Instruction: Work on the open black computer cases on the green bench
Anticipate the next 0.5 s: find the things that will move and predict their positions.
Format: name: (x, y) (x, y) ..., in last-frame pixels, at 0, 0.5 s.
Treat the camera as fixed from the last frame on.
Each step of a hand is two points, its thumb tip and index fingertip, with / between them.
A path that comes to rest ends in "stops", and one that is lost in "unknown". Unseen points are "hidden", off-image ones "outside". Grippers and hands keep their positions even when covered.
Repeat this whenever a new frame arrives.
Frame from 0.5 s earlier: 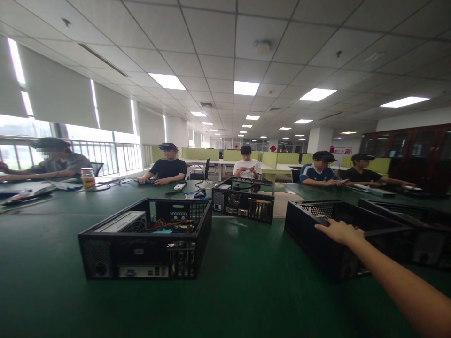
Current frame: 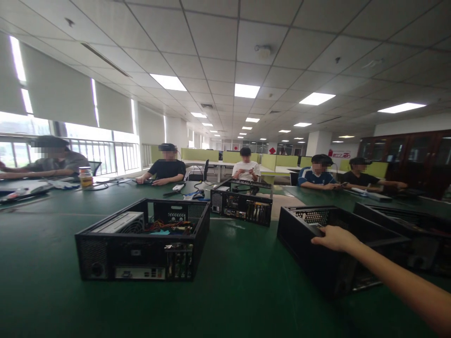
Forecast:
open black computer case with mesh panel: (340, 248) (309, 263)
right hand: (313, 239)/(320, 236) (269, 301)/(270, 286)

